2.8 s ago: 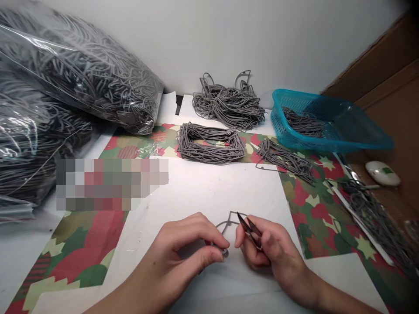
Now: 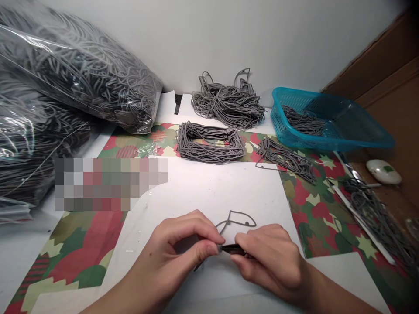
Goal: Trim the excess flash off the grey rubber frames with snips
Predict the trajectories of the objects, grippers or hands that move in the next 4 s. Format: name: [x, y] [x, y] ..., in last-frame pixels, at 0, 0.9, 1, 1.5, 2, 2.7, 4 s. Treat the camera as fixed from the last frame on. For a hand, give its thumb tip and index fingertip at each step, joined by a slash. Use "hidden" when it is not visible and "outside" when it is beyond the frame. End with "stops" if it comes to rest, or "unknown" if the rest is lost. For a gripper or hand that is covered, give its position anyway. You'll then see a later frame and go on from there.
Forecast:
right hand: [235, 259]/[240, 268] [237, 256]/[237, 263] [237, 258]/[239, 264] [234, 261]/[241, 268] [236, 260]/[241, 268] [235, 256]/[236, 256] [235, 253]/[236, 252]

